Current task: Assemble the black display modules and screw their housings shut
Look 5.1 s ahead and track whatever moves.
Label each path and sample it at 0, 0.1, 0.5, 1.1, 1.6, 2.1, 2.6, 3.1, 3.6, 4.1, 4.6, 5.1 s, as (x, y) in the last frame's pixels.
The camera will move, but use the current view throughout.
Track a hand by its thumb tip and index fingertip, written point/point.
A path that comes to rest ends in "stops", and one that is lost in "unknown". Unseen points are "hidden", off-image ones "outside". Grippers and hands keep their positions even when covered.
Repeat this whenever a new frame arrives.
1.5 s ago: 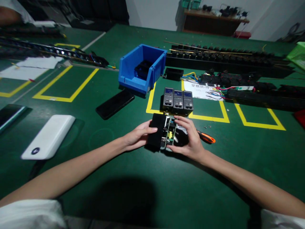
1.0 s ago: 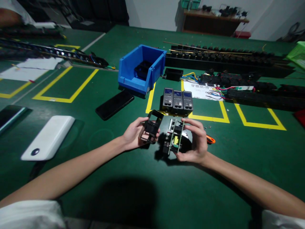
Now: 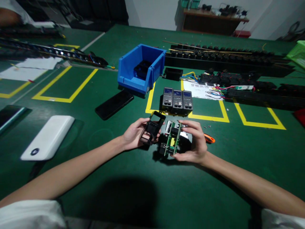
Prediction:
black module housing: (153, 128) (153, 128) (154, 130) (156, 135) (155, 138) (156, 138) (156, 138) (156, 139) (156, 139) (156, 139) (156, 139) (154, 138)
green circuit board assembly: (172, 139) (172, 139) (171, 139) (171, 139) (168, 141) (167, 141) (167, 141) (167, 142) (167, 142) (167, 142) (167, 142) (162, 142)
left hand: (150, 120)/(163, 123) (150, 120)/(163, 123) (152, 121)/(161, 124) (159, 132)/(165, 125) (159, 134)/(165, 127) (160, 136)/(166, 126) (161, 135)/(167, 126) (160, 136)/(167, 127) (160, 136)/(166, 126) (161, 135)/(166, 126) (160, 137)/(166, 127) (158, 129)/(167, 128)
right hand: (171, 156)/(184, 130) (171, 156)/(184, 130) (170, 156)/(182, 131) (169, 156)/(179, 134) (168, 157)/(176, 136) (167, 156)/(173, 135) (167, 156)/(172, 135) (167, 156)/(171, 135) (167, 156)/(171, 136) (167, 156)/(170, 138) (167, 156)/(169, 138) (166, 155)/(165, 136)

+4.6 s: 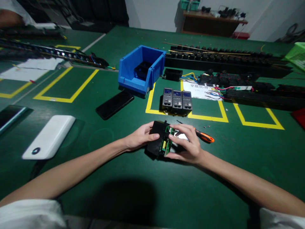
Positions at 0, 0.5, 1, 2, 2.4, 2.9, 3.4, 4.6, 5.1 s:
green circuit board assembly: (167, 141) (162, 142) (161, 138) (158, 135) (158, 134) (158, 134) (157, 135) stops
left hand: (160, 136)/(166, 127) (159, 129)/(167, 128) (158, 128)/(165, 125) (161, 139)/(165, 128) (161, 138)/(165, 126) (161, 139)/(161, 129) (161, 135)/(161, 129) (159, 130)/(160, 128) (160, 130)/(160, 128)
right hand: (167, 155)/(169, 137) (166, 154)/(165, 135) (169, 149)/(165, 137) (169, 148)/(164, 140) (168, 147)/(162, 138) (169, 146)/(162, 138) (169, 146)/(161, 138) (168, 147)/(159, 142) (169, 147)/(160, 141)

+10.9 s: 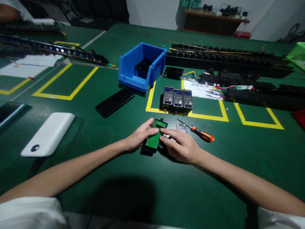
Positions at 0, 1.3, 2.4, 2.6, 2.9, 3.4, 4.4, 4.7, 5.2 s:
black housing back cover: (182, 129) (182, 129) (182, 129) (182, 129) (182, 129) (182, 129) (182, 129) (182, 129) (182, 136)
right hand: (169, 145)/(161, 139) (169, 145)/(160, 139) (169, 144)/(160, 139) (169, 145)/(160, 139) (169, 144)/(161, 139) (169, 145)/(160, 139) (169, 145)/(160, 139) (170, 146)/(163, 139) (180, 146)/(173, 124)

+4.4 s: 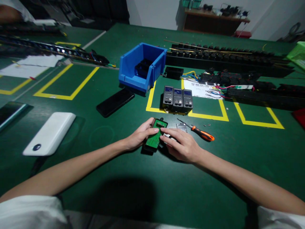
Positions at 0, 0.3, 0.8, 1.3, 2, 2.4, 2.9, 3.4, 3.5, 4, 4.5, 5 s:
black housing back cover: (182, 128) (182, 128) (182, 135) (183, 137) (172, 138) (169, 139) (169, 137) (163, 137) (163, 138) (163, 139) stops
left hand: (161, 129)/(160, 127) (161, 131)/(160, 127) (161, 130)/(161, 125) (161, 130)/(161, 125) (162, 132)/(163, 119) stops
right hand: (169, 144)/(160, 138) (170, 145)/(163, 138) (180, 145)/(173, 123) (185, 151)/(173, 126) (171, 155)/(168, 122) (167, 157)/(165, 122) (168, 157)/(173, 132) (164, 157)/(164, 135) (164, 156)/(164, 135) (162, 157)/(163, 130) (163, 158)/(163, 130) (161, 160)/(161, 132)

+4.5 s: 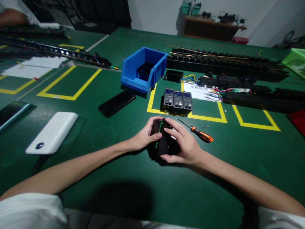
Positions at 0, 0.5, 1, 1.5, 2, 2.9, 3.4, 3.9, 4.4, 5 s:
black module housing: (156, 139) (157, 139) (158, 139) (158, 138) (159, 138) (154, 131) (165, 129) (160, 143) (152, 148) (152, 145)
black housing back cover: (163, 139) (162, 140) (163, 139) (163, 138) (163, 138) (161, 128) (166, 124) (161, 139) (152, 148) (152, 144)
left hand: (163, 134)/(164, 119) (161, 134)/(165, 120) (163, 145)/(164, 120) (163, 144)/(163, 120) (164, 145)/(163, 120) (158, 131)/(161, 115) (159, 140)/(163, 121) (163, 146)/(169, 126) (164, 147)/(168, 123) (164, 141)/(163, 130)
right hand: (163, 158)/(163, 130) (161, 159)/(162, 131) (161, 159)/(161, 131) (162, 158)/(165, 131) (162, 157)/(164, 131) (164, 153)/(166, 131) (177, 136)/(178, 122) (172, 144)/(171, 127) (169, 142)/(164, 134) (197, 136)/(195, 131)

